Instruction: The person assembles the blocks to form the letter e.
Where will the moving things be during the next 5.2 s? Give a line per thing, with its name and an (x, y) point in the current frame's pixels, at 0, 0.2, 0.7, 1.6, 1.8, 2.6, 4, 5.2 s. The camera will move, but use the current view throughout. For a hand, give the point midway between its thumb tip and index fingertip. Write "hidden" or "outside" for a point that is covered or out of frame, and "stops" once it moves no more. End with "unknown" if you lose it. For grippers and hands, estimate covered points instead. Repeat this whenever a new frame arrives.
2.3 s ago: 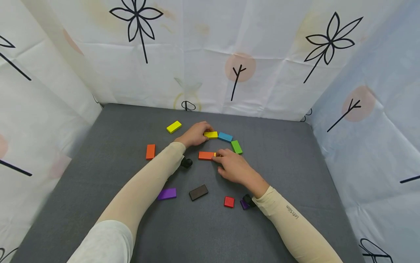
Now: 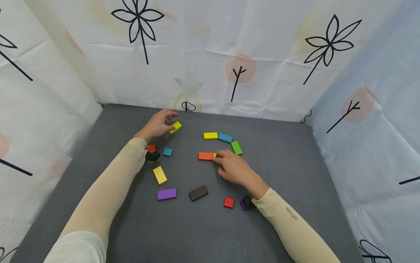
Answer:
bright yellow rectangular block: (175, 127) (175, 127) (174, 127) (175, 128) (175, 128) (177, 130) (182, 131) (194, 135)
left hand: (174, 121) (171, 124) (172, 127) (173, 127) (173, 127) (176, 130) (182, 131) (192, 135)

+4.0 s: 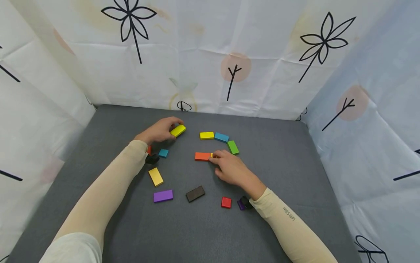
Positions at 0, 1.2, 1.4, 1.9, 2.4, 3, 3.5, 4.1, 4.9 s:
bright yellow rectangular block: (178, 131) (189, 135) (190, 136) (192, 138) stops
left hand: (177, 131) (188, 135) (189, 136) (191, 138) (192, 138) (192, 139) (192, 138) (188, 135) (168, 136)

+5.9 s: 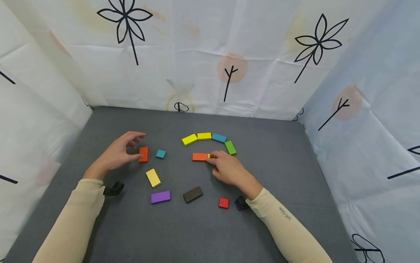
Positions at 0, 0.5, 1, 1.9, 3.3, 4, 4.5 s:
orange rectangular block: (144, 154) (144, 154) (144, 154) (143, 154) (156, 149) (170, 149) (175, 149)
left hand: (141, 146) (141, 151) (142, 152) (141, 154) (155, 151) (170, 150) (175, 150)

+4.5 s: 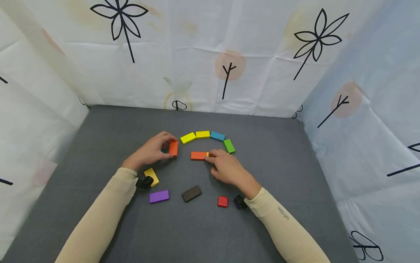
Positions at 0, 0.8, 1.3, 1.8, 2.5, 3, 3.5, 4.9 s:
left hand: (173, 149) (178, 150) (179, 151) (179, 151) (177, 149) (169, 145) (158, 149) (159, 153)

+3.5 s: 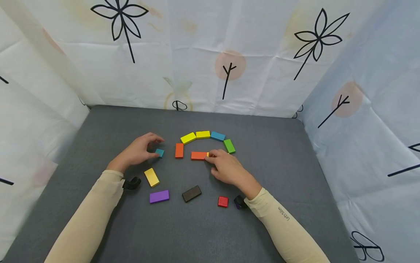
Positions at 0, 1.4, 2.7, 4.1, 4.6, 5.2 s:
small teal square block: (159, 153) (160, 153) (180, 151) (188, 154) stops
left hand: (158, 149) (159, 154) (179, 153) (187, 156) (187, 156) (176, 150)

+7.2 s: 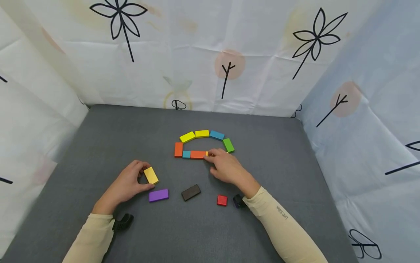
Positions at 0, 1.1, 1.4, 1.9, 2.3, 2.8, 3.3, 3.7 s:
pale yellow rectangular block: (151, 175) (167, 167) (172, 166) (176, 165) stops
left hand: (149, 178) (165, 169) (170, 168) (174, 166) (176, 166) stops

